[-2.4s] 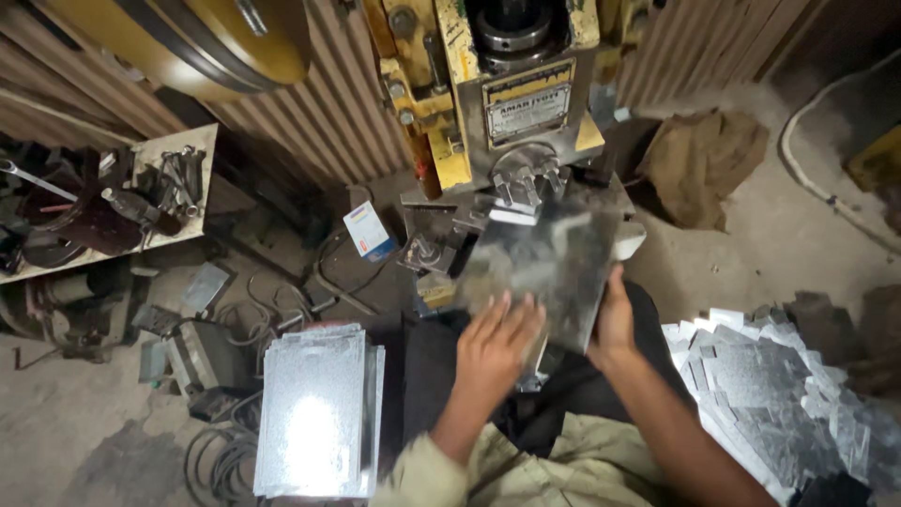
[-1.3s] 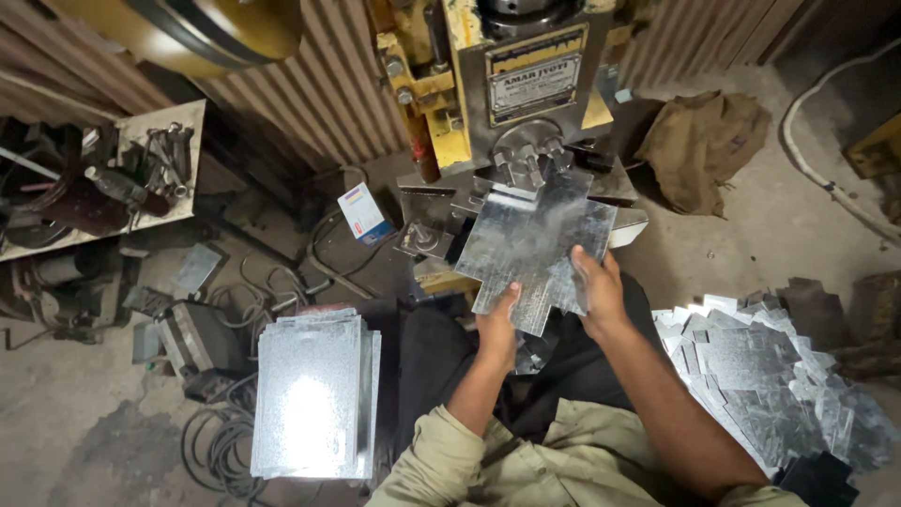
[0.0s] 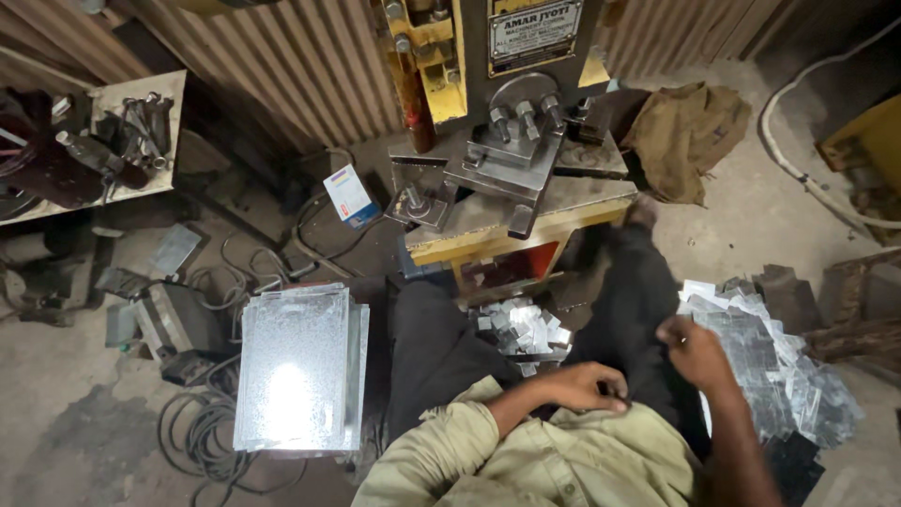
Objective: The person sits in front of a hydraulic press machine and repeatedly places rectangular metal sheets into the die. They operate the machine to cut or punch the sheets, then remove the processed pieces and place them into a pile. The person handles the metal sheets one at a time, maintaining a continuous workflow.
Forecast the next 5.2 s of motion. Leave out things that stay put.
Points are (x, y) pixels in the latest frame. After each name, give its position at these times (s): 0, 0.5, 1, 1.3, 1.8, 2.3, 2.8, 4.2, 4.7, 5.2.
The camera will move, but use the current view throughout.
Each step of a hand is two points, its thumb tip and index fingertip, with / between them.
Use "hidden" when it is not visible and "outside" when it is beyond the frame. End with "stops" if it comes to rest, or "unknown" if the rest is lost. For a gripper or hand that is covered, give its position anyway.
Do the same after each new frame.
galvanized metal sheet: (293, 370) (293, 370) (296, 377) (289, 375) (293, 363) (292, 384) (286, 400) (539, 275) (534, 224) (538, 227)
left hand: (623, 406)/(621, 397) (419, 326)/(400, 318) (356, 375)/(339, 364) (329, 381)/(321, 377) (273, 333)/(236, 343) (246, 378)/(222, 399) (343, 358)/(302, 351) (489, 249)/(470, 227) (521, 304)/(542, 256) (519, 274)/(545, 248)
right hand: (666, 333)/(664, 325) (611, 338)/(611, 329) (543, 352)/(542, 337) (531, 358)/(529, 342) (526, 359)/(523, 343) (526, 364)/(524, 349) (494, 391)/(488, 375) (557, 321)/(573, 297) (562, 252)/(565, 236) (570, 247)/(567, 233)

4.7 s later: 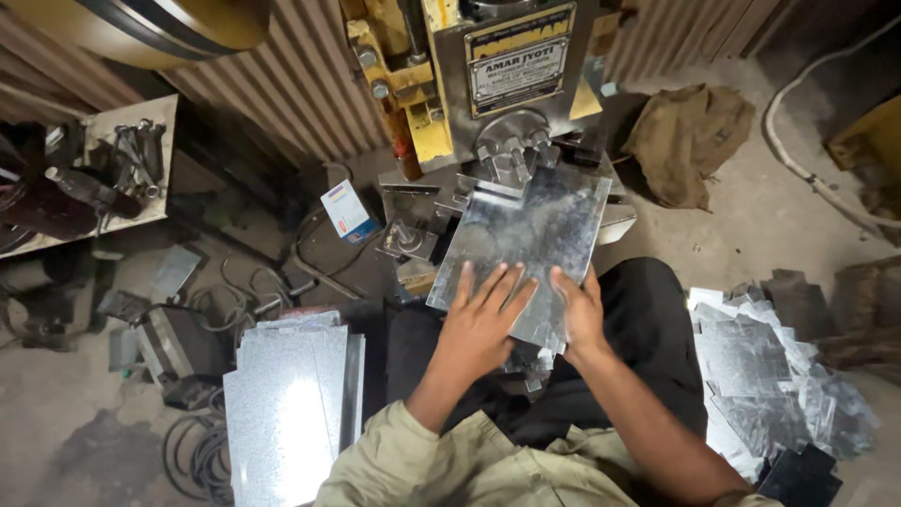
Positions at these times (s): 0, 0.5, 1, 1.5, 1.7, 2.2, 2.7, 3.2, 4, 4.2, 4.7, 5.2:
galvanized metal sheet: (524, 253) (529, 256) (535, 298) (524, 249) (518, 254) (516, 257) (539, 297) (524, 239) (525, 244) (542, 282) (519, 292) (519, 253)
left hand: (515, 332)/(535, 282) (513, 299)/(538, 272) (510, 366)/(503, 341) (518, 302)/(503, 282) (515, 294)/(499, 275) (514, 301)/(499, 282) (499, 371)/(519, 338) (506, 310)/(538, 279) (513, 306)/(532, 276) (499, 338)/(516, 316) (504, 345)/(494, 321) (503, 293)/(496, 283)
right hand: (557, 271)/(561, 253) (565, 267)/(562, 251) (562, 339)/(548, 328) (570, 272)/(565, 254) (582, 266)/(565, 254) (575, 252)/(578, 228) (568, 318)/(576, 296) (556, 250)/(558, 232) (573, 244)/(553, 237) (585, 276)/(547, 274) (560, 300)/(563, 281) (562, 249)/(563, 234)

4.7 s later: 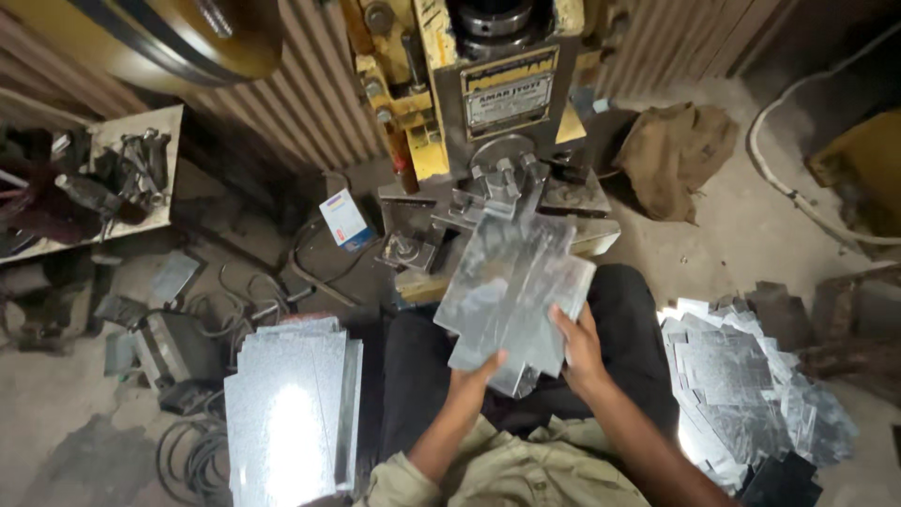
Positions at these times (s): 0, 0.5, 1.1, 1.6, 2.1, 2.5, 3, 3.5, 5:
galvanized metal sheet: (514, 299) (515, 261) (615, 320) (724, 383) stops
galvanized metal sheet: (286, 425) (286, 425) (267, 417) (300, 438) (512, 312) (515, 264) (518, 268) (496, 303) (503, 313)
left hand: (500, 350)/(490, 327) (499, 299)/(491, 289) (318, 369)/(271, 371) (347, 426)/(339, 394) (462, 293)/(455, 267) (507, 332)/(503, 292) (493, 311)/(516, 282) (481, 369)/(476, 355) (509, 374)/(500, 334)
right hand: (554, 306)/(556, 287) (554, 256)/(556, 241) (696, 292)/(696, 290) (577, 312)/(576, 312) (545, 356)/(550, 332) (548, 295)/(551, 278) (555, 285)/(552, 271) (541, 347)/(534, 332) (575, 290)/(571, 267)

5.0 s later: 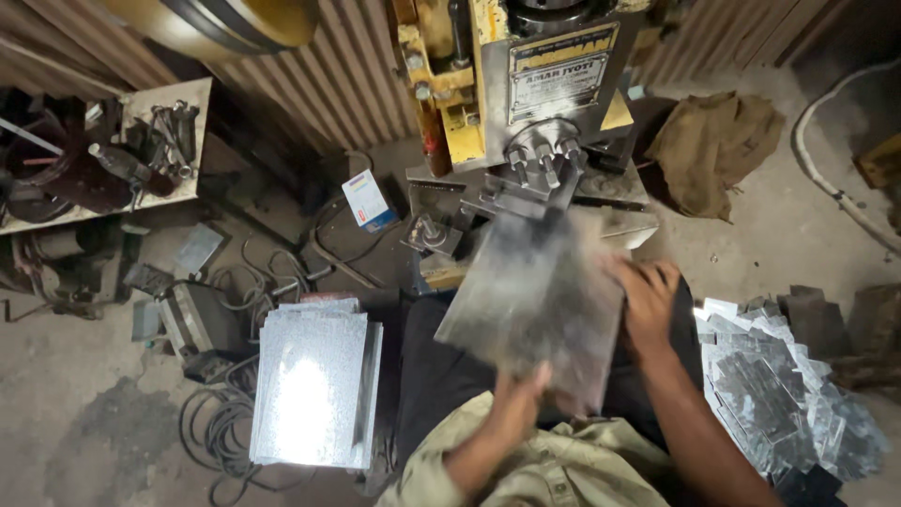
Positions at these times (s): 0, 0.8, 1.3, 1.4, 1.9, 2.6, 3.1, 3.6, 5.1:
galvanized metal sheet: (535, 307) (559, 251) (564, 244) (565, 251) (556, 301) (538, 262) (679, 276) hidden (773, 382)
galvanized metal sheet: (310, 389) (310, 389) (310, 389) (310, 389) (310, 389) (310, 389) (307, 400) (307, 393) (553, 253)
left hand: (537, 370)/(528, 329) (525, 322)/(553, 284) (532, 304)/(556, 277) (528, 316)/(553, 291) (525, 372)/(525, 348) (529, 294)/(519, 282) (388, 350)/(349, 337) (318, 389)/(319, 381) (527, 336)/(546, 288)
right hand: (606, 287)/(604, 263) (580, 257)/(579, 244) (594, 253)/(578, 242) (618, 263)/(580, 257) (589, 325)/(591, 305) (596, 249)/(593, 234) (736, 293)/(727, 280) (673, 300)/(669, 300) (572, 280)/(571, 263)

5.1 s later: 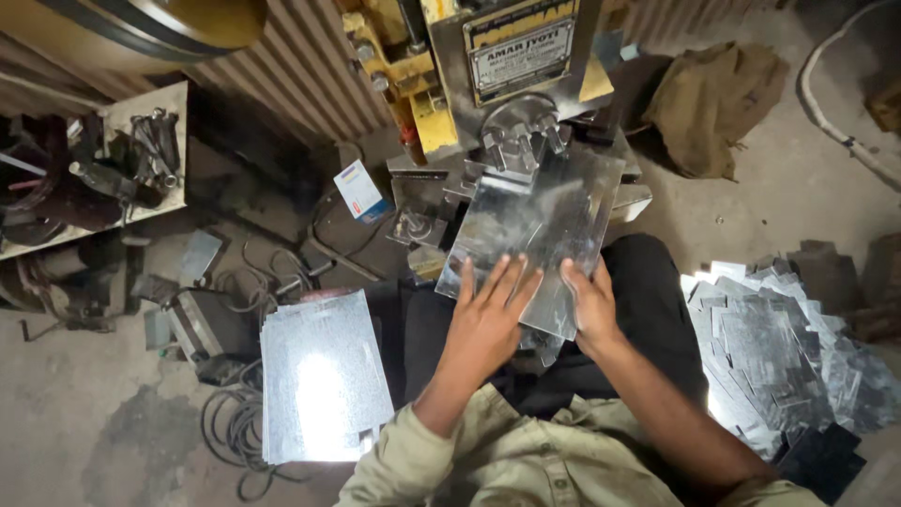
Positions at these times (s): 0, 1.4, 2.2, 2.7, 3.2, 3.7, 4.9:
galvanized metal sheet: (535, 242) (528, 249) (524, 344) (538, 305) (540, 306) (550, 230) (535, 272)
left hand: (522, 325)/(537, 276) (523, 289)/(504, 270) (485, 396)/(504, 338) (549, 402)/(562, 368) (557, 417)/(561, 392) (561, 375)/(564, 314) (527, 333)/(522, 310)
right hand: (568, 265)/(567, 248) (580, 239)/(576, 230) (588, 316)/(599, 294) (580, 315)/(583, 295) (595, 334)/(590, 313) (590, 241)/(581, 229) (588, 291)/(587, 268)

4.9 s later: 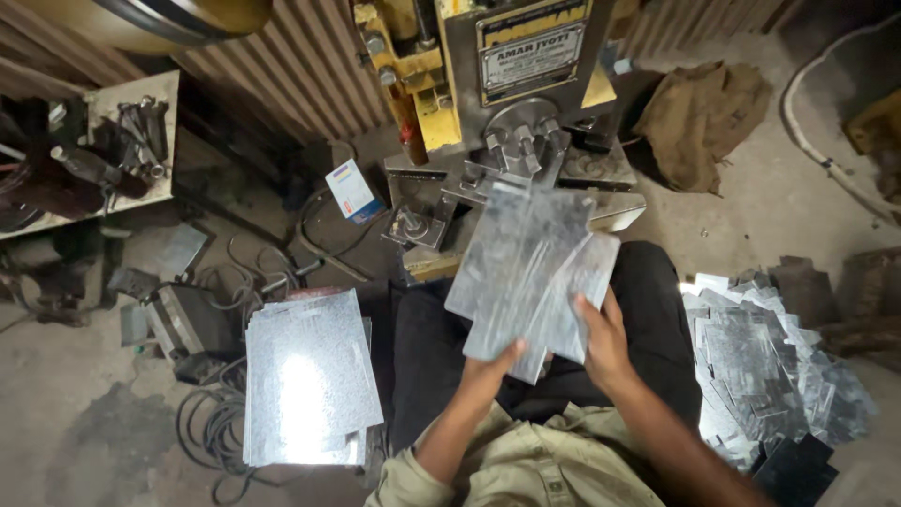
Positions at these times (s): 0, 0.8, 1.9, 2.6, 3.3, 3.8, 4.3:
galvanized metal sheet: (532, 279) (613, 261) (748, 365) stops
galvanized metal sheet: (311, 370) (311, 370) (534, 311) (533, 255) (525, 296) (519, 275) (514, 267)
left hand: (519, 340)/(514, 317) (427, 323)/(399, 306) (465, 298)/(462, 276) (514, 323)/(544, 281) (497, 353)/(497, 335) (520, 304)/(501, 282) (514, 302)/(501, 287)
right hand: (581, 299)/(579, 276) (665, 273)/(662, 257) (573, 354)/(569, 332) (567, 272)/(560, 265) (563, 331)/(567, 308) (582, 257)/(574, 242) (588, 258)/(601, 226)

